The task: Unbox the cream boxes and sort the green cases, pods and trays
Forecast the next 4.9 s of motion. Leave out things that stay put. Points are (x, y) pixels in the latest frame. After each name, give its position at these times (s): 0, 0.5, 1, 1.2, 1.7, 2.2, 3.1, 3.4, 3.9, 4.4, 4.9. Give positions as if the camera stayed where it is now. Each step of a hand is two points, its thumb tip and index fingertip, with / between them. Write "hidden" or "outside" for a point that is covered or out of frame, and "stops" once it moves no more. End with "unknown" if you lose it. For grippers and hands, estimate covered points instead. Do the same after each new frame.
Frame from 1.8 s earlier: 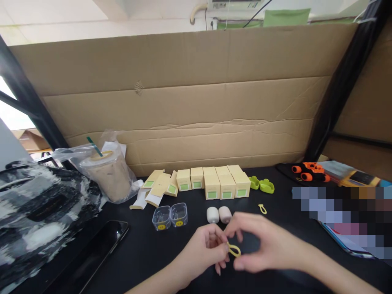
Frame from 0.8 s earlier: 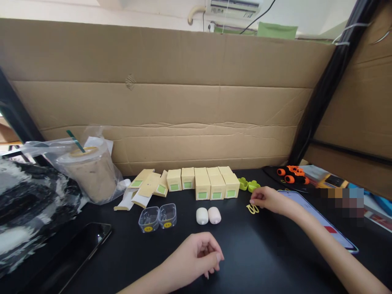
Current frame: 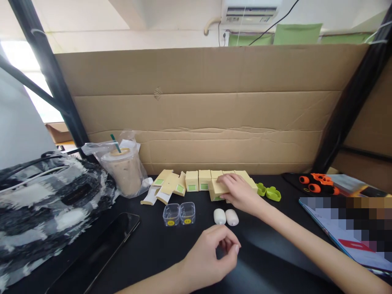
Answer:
cream cardboard box: (217, 189) (233, 228) (232, 219) (225, 212) (223, 214) (231, 217) (210, 190) (215, 197) (224, 202) stops
yellow loop strap: hidden hidden hidden hidden (228, 217) (238, 218) (256, 220) hidden hidden hidden hidden
left hand: (237, 248)/(240, 252) (235, 249)/(234, 211) (224, 234)/(231, 209) (216, 225)/(226, 203) (217, 226)/(227, 219) (228, 232)/(238, 227) (207, 193)/(199, 185) (210, 194)/(210, 194) (224, 211)/(223, 203) (225, 213)/(228, 209) (219, 208)/(232, 209)
right hand: (223, 193)/(217, 184) (247, 237)/(233, 213) (252, 228)/(246, 218) (260, 234)/(247, 228) (245, 235)/(233, 229) (247, 226)/(241, 224) (258, 222)/(257, 226) (251, 219)/(244, 207) (249, 231)/(232, 225) (261, 236)/(236, 230) (254, 239)/(243, 249)

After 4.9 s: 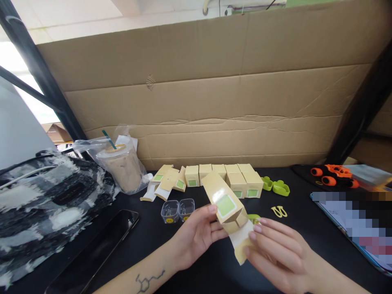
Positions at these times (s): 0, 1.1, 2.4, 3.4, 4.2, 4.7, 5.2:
cream cardboard box: (224, 203) (225, 210) (161, 169) (172, 175) stops
green case: (254, 219) (254, 219) (257, 226) (250, 244) (252, 219) (255, 226) (254, 216)
clear plastic tray: hidden hidden (256, 241) (245, 258) (229, 244) (141, 210) (155, 213)
yellow loop strap: hidden hidden hidden (250, 237) (262, 208) (263, 213) (263, 204)
left hand: (217, 206)/(232, 207) (223, 210)/(224, 205) (155, 164)/(152, 161) (248, 271)/(240, 227) (232, 263)/(239, 229) (143, 216)/(151, 200) (167, 200)/(171, 188)
right hand: (256, 242)/(244, 252) (258, 247)/(239, 244) (263, 233)/(251, 233) (262, 259)/(243, 232) (260, 211)/(253, 211) (262, 215)/(254, 215) (262, 207)/(255, 210)

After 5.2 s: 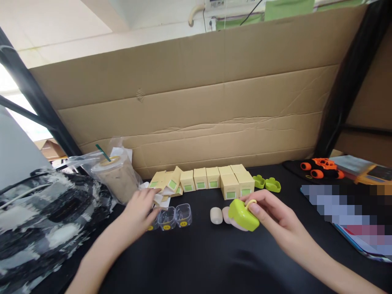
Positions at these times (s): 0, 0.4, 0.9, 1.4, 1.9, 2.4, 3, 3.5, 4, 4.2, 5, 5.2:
green case: (243, 215) (236, 220) (230, 222) (229, 227) (229, 229) (236, 229) (244, 203) (247, 208) (242, 210) (231, 228) (227, 232) (227, 233)
pale pink pod: (238, 225) (229, 230) (225, 227) (228, 234) (225, 234) (227, 233) (203, 209) (205, 215) stops
yellow loop strap: (251, 203) (243, 211) hidden hidden hidden hidden (266, 210) (256, 216) (245, 222) (241, 225) (240, 229) (239, 231)
left hand: (163, 207)/(167, 194) (224, 209)/(243, 237) (233, 228)/(223, 223) (241, 236)/(221, 232) (242, 245)/(224, 232) (237, 243)/(229, 228) (200, 215)/(206, 207) (205, 220)/(208, 213) (216, 223)/(222, 218) (238, 231)/(242, 232) (234, 241)/(236, 238) (234, 239)/(237, 237)
right hand: (250, 205)/(245, 209) (245, 212)/(239, 214) (240, 237)/(229, 217) (247, 247)/(230, 234) (243, 250)/(224, 226) (236, 250)/(224, 219) (248, 212)/(242, 189) (249, 220)/(242, 192) (244, 226)/(245, 192) (238, 247)/(232, 215) (236, 228)/(231, 217) (239, 230)/(231, 224)

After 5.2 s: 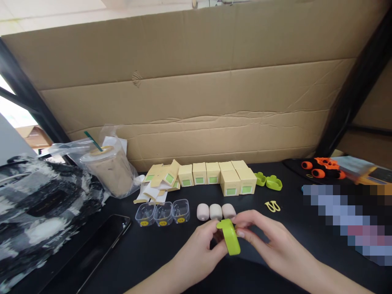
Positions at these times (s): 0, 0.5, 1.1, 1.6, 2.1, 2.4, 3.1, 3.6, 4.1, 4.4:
cream cardboard box: (186, 176) (186, 176) (186, 176) (186, 176) (186, 176) (186, 176) (186, 176) (196, 178) (234, 226) (231, 225)
green case: (230, 236) (229, 235) (271, 208) (294, 172) (288, 185) stops
yellow loop strap: (242, 232) (241, 235) (263, 204) (265, 212) (265, 210) hidden hidden hidden hidden hidden
left hand: (234, 240)/(237, 237) (237, 236)/(239, 234) (252, 203)/(253, 206) (267, 212)/(261, 207) (272, 217)/(261, 205) (276, 217)/(264, 204) (227, 233)/(234, 227) (207, 217)/(210, 209) (243, 257)/(234, 206) (230, 238)/(234, 207)
right hand: (240, 230)/(232, 225) (239, 254)/(224, 226) (274, 217)/(255, 198) (291, 178)/(288, 166) (283, 183)/(282, 177) (282, 184)/(280, 168) (189, 169)/(188, 162) (196, 189)/(194, 169) (245, 235)/(232, 208) (249, 232)/(234, 210)

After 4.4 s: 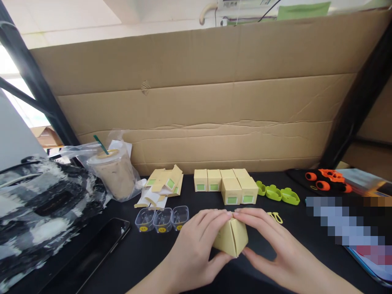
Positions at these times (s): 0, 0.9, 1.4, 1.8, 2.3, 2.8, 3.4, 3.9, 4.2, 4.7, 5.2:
cream cardboard box: (231, 235) (221, 223) (220, 222) (222, 221) (222, 220) (221, 218) (213, 207) (210, 202) (215, 209) (222, 216) (223, 216)
green case with clear tray: hidden hidden hidden (228, 234) (232, 235) (237, 236) (241, 225) (252, 229) stops
left hand: (229, 250)/(235, 217) (219, 235)/(222, 212) (222, 238)/(229, 220) (217, 235)/(218, 248) (221, 239)/(222, 246) (218, 235)/(222, 245) (205, 217)/(211, 220) (210, 204)/(193, 191) (208, 199)/(204, 194) (221, 215)/(212, 211) (221, 215)/(214, 212)
right hand: (249, 244)/(234, 220) (249, 262)/(239, 249) (245, 253)/(229, 246) (247, 252)/(233, 248) (245, 238)/(239, 232) (255, 246)/(248, 248) (257, 228)/(259, 230) (254, 219)/(254, 224) (249, 237)/(242, 225) (250, 247)/(237, 246) (253, 250)/(239, 247)

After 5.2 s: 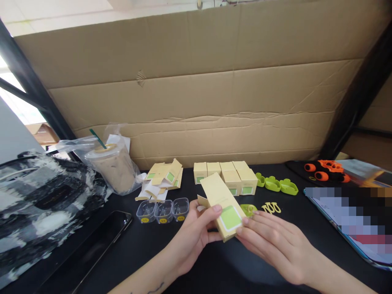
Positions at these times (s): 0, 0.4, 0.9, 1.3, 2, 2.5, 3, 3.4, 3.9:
cream cardboard box: (222, 206) (219, 201) (222, 203) (216, 208) (216, 208) (235, 211) (190, 174) (154, 165) (153, 166)
left hand: (220, 205)/(213, 203) (213, 197)/(218, 197) (220, 206)/(209, 198) (216, 201)/(212, 195) (222, 211)/(211, 191) (215, 219)/(210, 181) (182, 188)/(192, 174) (153, 172)/(154, 161) (158, 175)/(152, 165)
right hand: (252, 237)/(237, 234) (255, 263)/(237, 243) (254, 234)/(250, 223) (247, 241)/(233, 225) (244, 247)/(232, 233) (273, 223)/(250, 220) (257, 215)/(242, 203) (259, 213)/(247, 202) (246, 217)/(245, 204)

